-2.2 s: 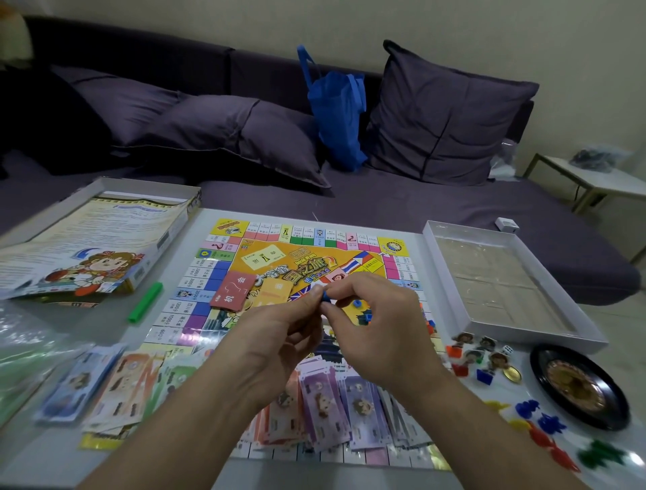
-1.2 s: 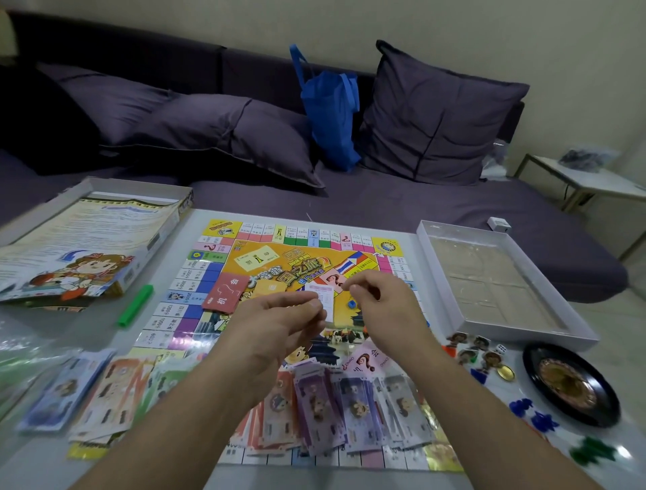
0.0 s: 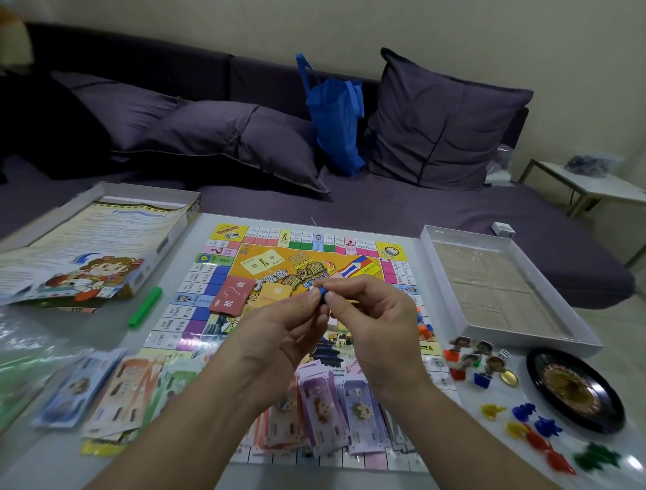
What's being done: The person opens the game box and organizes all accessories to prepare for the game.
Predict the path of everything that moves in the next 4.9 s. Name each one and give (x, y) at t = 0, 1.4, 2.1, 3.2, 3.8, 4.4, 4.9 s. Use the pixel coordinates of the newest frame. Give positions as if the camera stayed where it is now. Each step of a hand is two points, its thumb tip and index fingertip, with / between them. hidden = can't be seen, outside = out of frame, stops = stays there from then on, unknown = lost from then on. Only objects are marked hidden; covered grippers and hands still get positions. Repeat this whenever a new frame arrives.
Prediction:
stack of blue plastic houses: (322, 295) (335, 304) (340, 307) (336, 296) (328, 300) (328, 311) (338, 302)
small blue plastic houses: hidden (413, 316) (377, 287) hidden hidden hidden hidden
left hand: (322, 300)/(330, 298) (333, 309)/(343, 306) (337, 312)/(341, 306) (335, 293)/(353, 302) (328, 293)/(343, 304) (327, 306)/(336, 316) (335, 304)/(344, 300)
right hand: (333, 299)/(328, 290) (424, 314)/(412, 309) (383, 285)/(376, 279) (348, 289)/(343, 290) (337, 294)/(339, 299) (365, 300)/(360, 298) (347, 297)/(341, 289)

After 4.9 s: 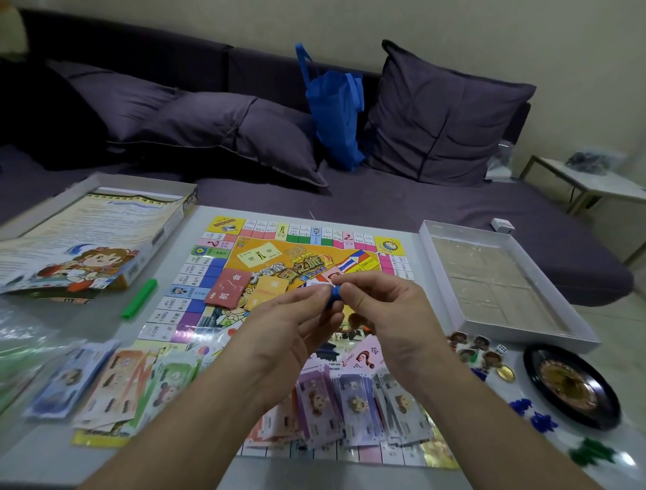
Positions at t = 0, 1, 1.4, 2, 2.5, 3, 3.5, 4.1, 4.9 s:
small blue plastic houses: hidden hidden (399, 321) (375, 288) (349, 294) (351, 294) hidden hidden hidden
left hand: (330, 297)/(339, 293) (328, 295)/(332, 290) (329, 301)/(337, 301) (328, 306)/(333, 299) (330, 306)/(334, 296) (326, 305)/(331, 293) (325, 307)/(329, 295) (327, 299)/(333, 289) (322, 295)/(326, 288)
right hand: (343, 290)/(336, 282) (375, 273)/(360, 271) (406, 311)/(410, 308) (367, 292)/(367, 284) (344, 300)/(347, 292) (345, 301)/(339, 284) (340, 307)/(340, 293) (337, 300)/(344, 290) (331, 299)/(331, 286)

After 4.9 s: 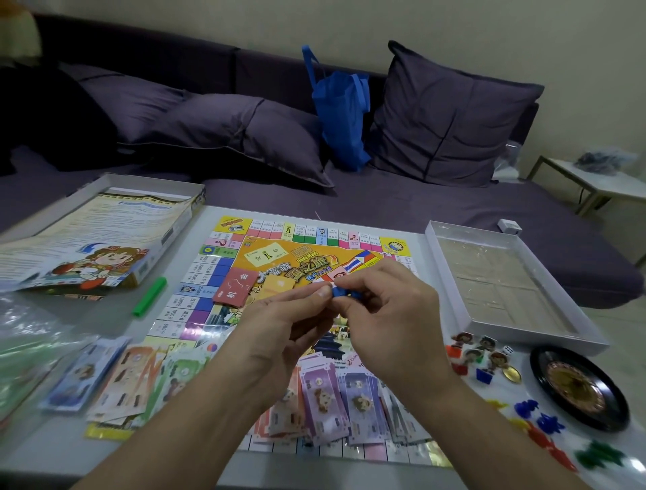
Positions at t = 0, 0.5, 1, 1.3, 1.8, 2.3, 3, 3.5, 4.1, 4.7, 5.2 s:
stack of blue plastic houses: (335, 292) (336, 288) (342, 288) (339, 282) (331, 291) (319, 309) (310, 314) (309, 313) (337, 309) (338, 304) (345, 294)
small blue plastic houses: hidden hidden hidden hidden hidden hidden hidden (402, 317) (357, 289) (349, 292) (357, 284)
left hand: (328, 294)/(332, 287) (329, 294)/(331, 286) (336, 294)/(341, 286) (332, 286)/(335, 277) (328, 285)/(336, 284) (327, 284)/(339, 294) (321, 290)/(326, 297) (320, 289)/(326, 298) (340, 302)/(353, 302) (337, 303)/(347, 297) (336, 298)/(348, 287)
right hand: (337, 298)/(337, 285) (357, 280)/(363, 274) (353, 279)/(352, 268) (347, 289)/(343, 261) (325, 315)/(331, 259) (312, 331)/(321, 255) (422, 332)/(407, 324) (405, 322)/(390, 319) (363, 293)/(360, 279) (355, 297)/(351, 285) (360, 288)/(358, 269)

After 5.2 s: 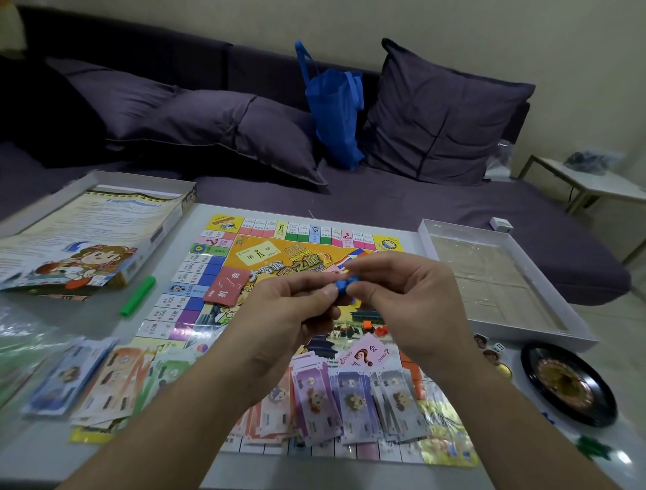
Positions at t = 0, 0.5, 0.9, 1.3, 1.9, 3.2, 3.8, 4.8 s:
stack of blue plastic houses: (337, 293) (333, 288) (308, 305) (303, 310) (297, 310) (283, 307) (288, 309) (292, 312)
left hand: (328, 297)/(340, 285) (329, 294)/(339, 287) (319, 287)/(330, 287) (319, 286)/(323, 303) (312, 281)/(319, 296) (298, 275)/(306, 293) (305, 281)/(311, 294) (303, 296)/(317, 301)
right hand: (353, 286)/(351, 268) (348, 281)/(335, 276) (332, 284)/(324, 273) (397, 272)/(385, 258) (389, 307)/(375, 303) (355, 291)/(352, 296) (355, 288)/(350, 285) (357, 302)/(354, 306)

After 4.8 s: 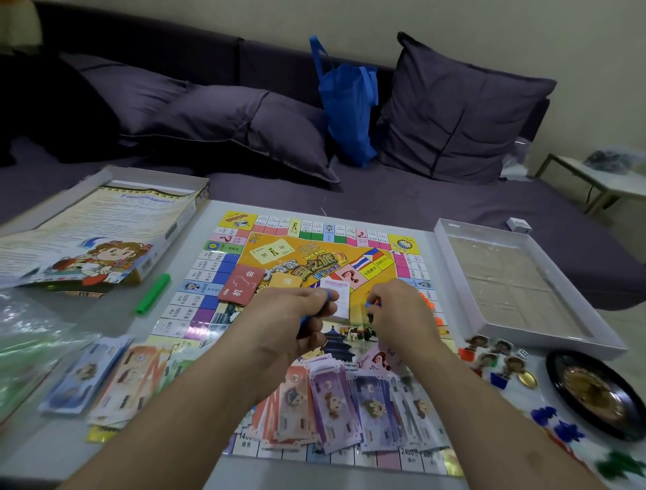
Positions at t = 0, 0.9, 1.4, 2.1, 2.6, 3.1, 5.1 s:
stack of blue plastic houses: (311, 314) (320, 311) (323, 312) (320, 312) (320, 304) (321, 304) (159, 295)
small blue plastic house: (369, 305) (342, 289) (339, 297) hidden hidden hidden hidden
left hand: (323, 297)/(336, 303) (336, 296)/(343, 307) (329, 301)/(343, 311) (341, 293)/(350, 305) (335, 290)/(345, 299) (338, 291)/(355, 298) (271, 285)/(283, 280)
right hand: (374, 303)/(371, 308) (347, 296)/(334, 280) (353, 295)/(330, 282) (353, 293)/(337, 273) (361, 279)/(366, 268) (346, 284)/(350, 280) (318, 308)/(316, 275)

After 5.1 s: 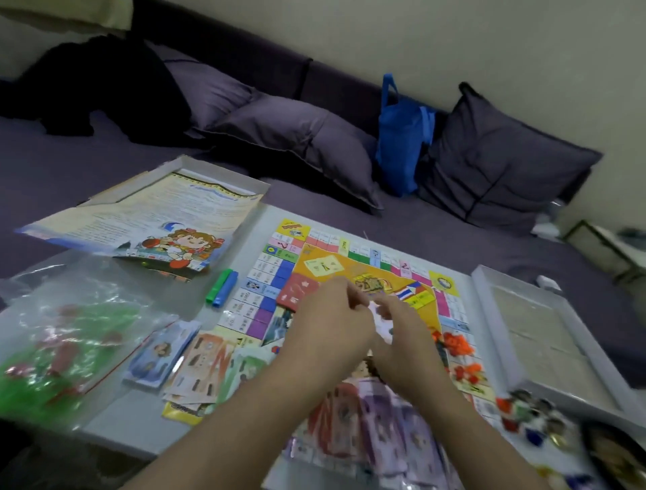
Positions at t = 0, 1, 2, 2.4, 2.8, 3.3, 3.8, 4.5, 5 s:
stack of orange plastic houses: hidden hidden (462, 336) (466, 337) (467, 345) (459, 342) (452, 348) (449, 347) (463, 341)
small orange plastic houses: hidden hidden hidden hidden hidden (521, 384) (491, 380) (487, 356) (512, 341)
left hand: (359, 305)/(372, 303) (447, 345)/(456, 363) (468, 341)/(469, 348) (474, 342)/(470, 358) (476, 345)/(471, 357) (461, 344)/(463, 349) (456, 350)/(457, 356) (445, 351)/(445, 345) (464, 342)/(473, 348)
right hand: (377, 331)/(379, 300) (453, 356)/(453, 351) (463, 341)/(467, 331) (464, 346)/(464, 333) (464, 352)/(465, 343) (542, 361)/(524, 336) (480, 380)/(474, 378) (465, 356)/(462, 348) (471, 341)/(474, 330)

